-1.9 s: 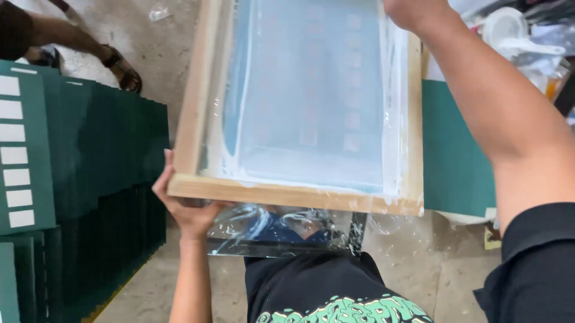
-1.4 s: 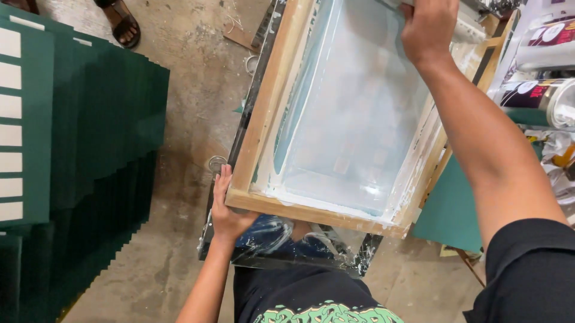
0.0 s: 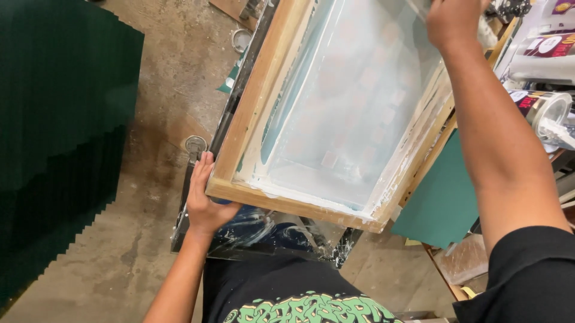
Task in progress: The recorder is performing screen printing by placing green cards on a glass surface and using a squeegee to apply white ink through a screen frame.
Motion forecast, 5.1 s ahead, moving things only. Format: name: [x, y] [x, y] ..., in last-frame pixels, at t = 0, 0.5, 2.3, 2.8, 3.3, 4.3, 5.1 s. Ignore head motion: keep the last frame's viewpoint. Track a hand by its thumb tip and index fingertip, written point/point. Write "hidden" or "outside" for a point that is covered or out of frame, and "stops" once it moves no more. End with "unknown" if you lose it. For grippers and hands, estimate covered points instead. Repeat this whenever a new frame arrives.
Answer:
wooden screen printing frame: [346, 99] [350, 125] [350, 104] [392, 226] hidden hidden [326, 144]
green card: [440, 197] [440, 197] [440, 197] [440, 197] [440, 197] [358, 210] [228, 152]
left hand: [244, 188]/[212, 161] [248, 188]/[212, 165] [243, 195]/[203, 174] [285, 263]/[206, 269] unknown

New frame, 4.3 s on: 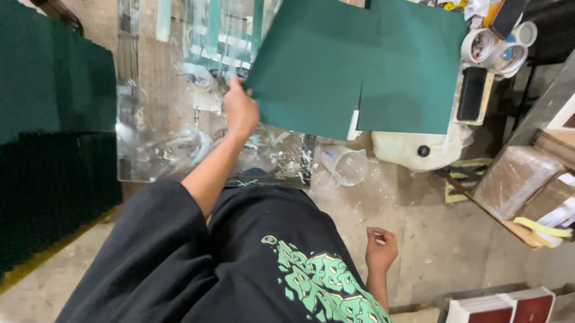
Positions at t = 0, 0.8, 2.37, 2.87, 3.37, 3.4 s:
wooden screen printing frame: hidden [272, 41] outside outside stops
green card: [310, 72] [181, 56] hidden hidden hidden hidden
left hand: [247, 89]/[245, 81] [280, 75]/[283, 45] [165, 55]/[86, 12] [203, 84]/[165, 54] [196, 78]/[159, 49] [196, 78]/[160, 49]
right hand: [370, 230]/[375, 230] [343, 244]/[351, 239] unknown

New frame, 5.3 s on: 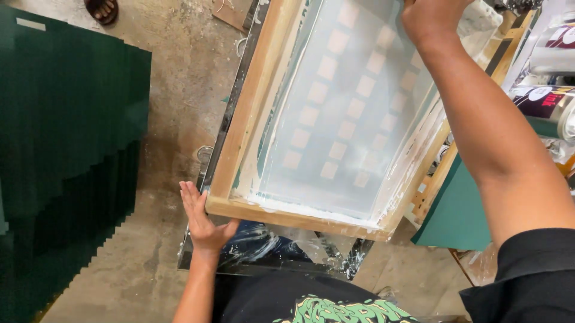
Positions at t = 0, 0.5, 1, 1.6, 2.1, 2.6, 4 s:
wooden screen printing frame: [346, 103] [351, 134] outside [446, 294] [379, 255] stops
green card: [458, 211] [458, 211] [458, 211] [458, 211] [434, 209] [429, 250] [271, 183]
left hand: [240, 206]/[203, 190] [253, 241]/[191, 227] [265, 278]/[173, 262] [411, 220]/[387, 194] [369, 201]/[365, 201] [375, 212]/[375, 210] [200, 151]/[185, 134]

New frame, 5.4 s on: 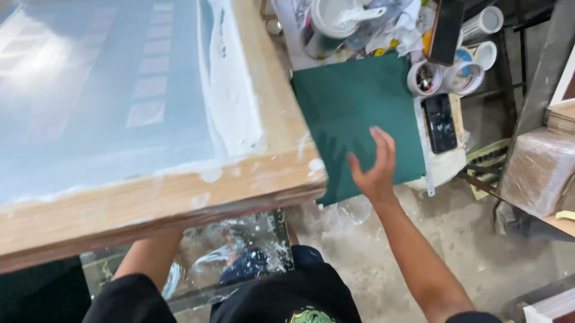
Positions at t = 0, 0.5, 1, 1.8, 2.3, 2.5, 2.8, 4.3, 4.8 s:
wooden screen printing frame: [126, 112] [154, 69] [168, 78] [196, 98] [162, 101] [137, 95] [121, 95] [98, 95] [88, 89]
white ink can with spatula: [331, 25] [382, 4] [379, 10] outside outside outside outside outside outside
left hand: [276, 167]/[268, 134] [243, 184]/[229, 160] unknown
right hand: [353, 154]/[373, 131] [352, 20]/outside [358, 16]/outside [304, 8]/outside [179, 21]/outside [175, 15]/outside [173, 9]/outside outside outside

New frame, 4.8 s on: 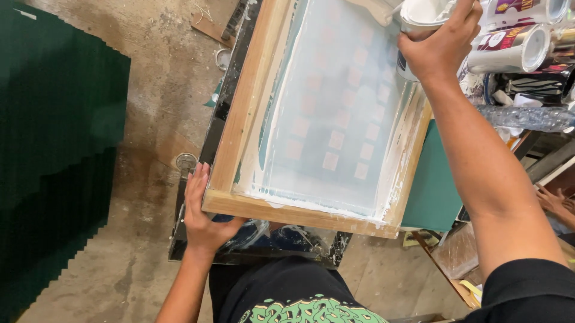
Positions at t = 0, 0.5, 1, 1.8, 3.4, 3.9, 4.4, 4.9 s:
wooden screen printing frame: [332, 103] [334, 101] [337, 101] [345, 105] hidden hidden [319, 134] [334, 109]
ink-covered squeegee: outside outside outside outside outside [366, 20] [373, 29] [395, 5]
white ink can with spatula: [424, 31] [439, 40] [446, 50] [455, 67] [495, 123] stops
right hand: [411, 41]/outside [421, 44]/outside [435, 54]/[513, 5] [444, 67]/[529, 62] [434, 70]/[476, 53] [364, 17]/outside [356, 23]/[365, 7] outside

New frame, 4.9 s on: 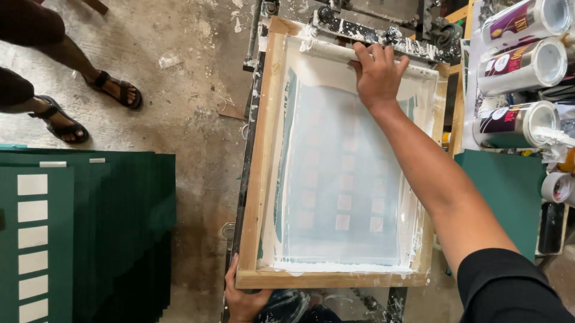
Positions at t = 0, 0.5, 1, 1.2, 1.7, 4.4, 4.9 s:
wooden screen printing frame: [341, 161] [335, 163] [330, 180] [329, 173] [330, 163] [354, 138] [354, 138]
ink-covered squeegee: [368, 61] [349, 121] [343, 231] [341, 233] [337, 214] [421, 133] [421, 133]
left hand: [273, 277]/[235, 256] [272, 255]/[238, 239] [277, 251]/[231, 236] [278, 247]/[226, 233] [268, 238]/[226, 226] [411, 237]/[388, 224] [399, 231]/[384, 223]
right hand: [352, 58]/[356, 48] [345, 115]/[346, 106] [339, 217]/[336, 207] [334, 224]/[331, 210] [325, 210]/[330, 195] unknown

